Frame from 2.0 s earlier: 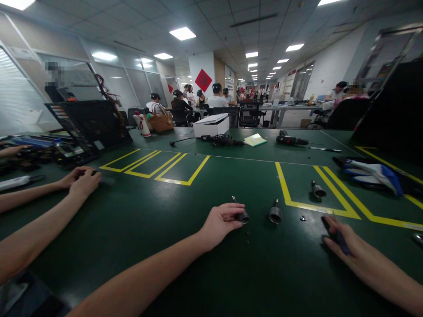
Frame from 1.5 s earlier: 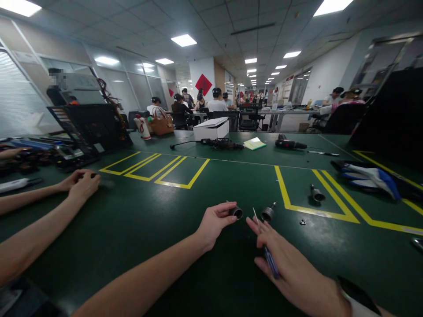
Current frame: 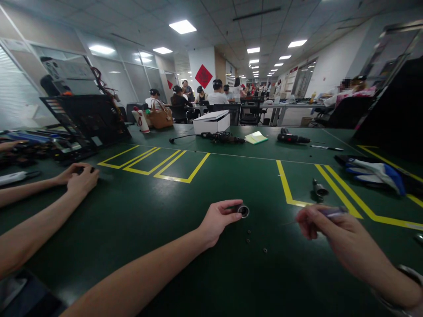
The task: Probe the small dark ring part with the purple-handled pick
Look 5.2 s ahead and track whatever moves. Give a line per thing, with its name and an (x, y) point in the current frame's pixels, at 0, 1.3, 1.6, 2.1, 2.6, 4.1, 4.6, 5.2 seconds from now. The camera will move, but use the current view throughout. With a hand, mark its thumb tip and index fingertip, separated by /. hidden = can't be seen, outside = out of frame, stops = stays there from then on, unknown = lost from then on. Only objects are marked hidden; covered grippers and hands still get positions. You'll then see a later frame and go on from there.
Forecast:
purple-handled pick: (327, 214) (290, 247) (286, 261) (290, 237) (286, 241) (294, 260) (282, 234) (288, 246)
dark metal socket bit: (243, 210) (246, 220) (244, 223) (238, 220) (239, 217) (242, 225) (237, 213) (241, 219)
left hand: (241, 218)/(242, 201) (248, 229)/(248, 211) (249, 228)/(245, 214) (242, 222)/(241, 212) (240, 221)/(240, 207) (245, 222)/(248, 214) (240, 218)/(240, 204) (245, 225)/(244, 208)
right hand: (304, 210)/(296, 221) (273, 244)/(264, 242) (268, 257)/(257, 246) (274, 233)/(268, 244) (265, 235)/(267, 253) (272, 251)/(262, 245) (267, 226)/(263, 238) (273, 244)/(262, 240)

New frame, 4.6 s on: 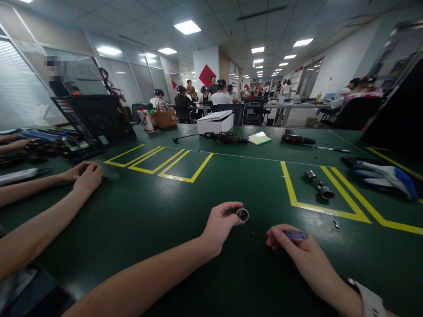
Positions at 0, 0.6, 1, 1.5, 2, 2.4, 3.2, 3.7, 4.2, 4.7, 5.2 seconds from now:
purple-handled pick: (288, 236) (294, 249) (283, 265) (279, 267) (280, 268) (307, 257) (310, 234) (292, 246) (299, 231) (296, 229) (298, 245)
dark metal socket bit: (241, 214) (245, 219) (249, 224) (246, 225) (248, 225) (241, 214) (256, 208) (260, 220) stops
left hand: (244, 218)/(244, 204) (249, 226)/(248, 209) (250, 230)/(252, 215) (246, 228)/(249, 219) (247, 229)/(249, 219) (247, 228)/(250, 202) (271, 218)/(261, 207) (267, 226)/(262, 223) (271, 226)/(263, 223) stops
right hand: (272, 227)/(268, 240) (279, 246)/(267, 241) (269, 266)/(259, 247) (267, 265)/(255, 251) (269, 264)/(256, 250) (286, 249)/(275, 246) (294, 222)/(287, 228) (280, 239)/(275, 239) (286, 227)/(282, 233) (287, 223)/(285, 231) (284, 238)/(281, 239)

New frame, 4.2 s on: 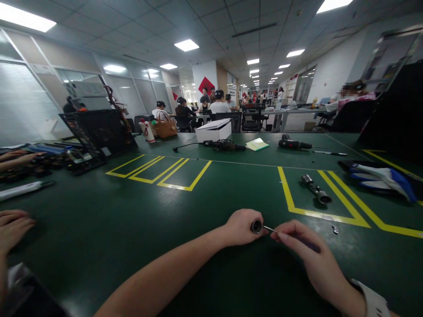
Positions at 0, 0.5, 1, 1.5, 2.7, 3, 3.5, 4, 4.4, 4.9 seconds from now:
purple-handled pick: (292, 238) (290, 236) (292, 252) (286, 233) (293, 248) (285, 234) (291, 242) (294, 248) (285, 234) (294, 246)
right hand: (279, 233)/(276, 240) (281, 230)/(279, 238) (277, 245)/(274, 246) (284, 228)/(276, 234) (279, 241)/(275, 249) (285, 225)/(278, 235) (281, 235)/(277, 247) (280, 240)/(276, 248) (284, 226)/(277, 235) (280, 239)/(277, 250)

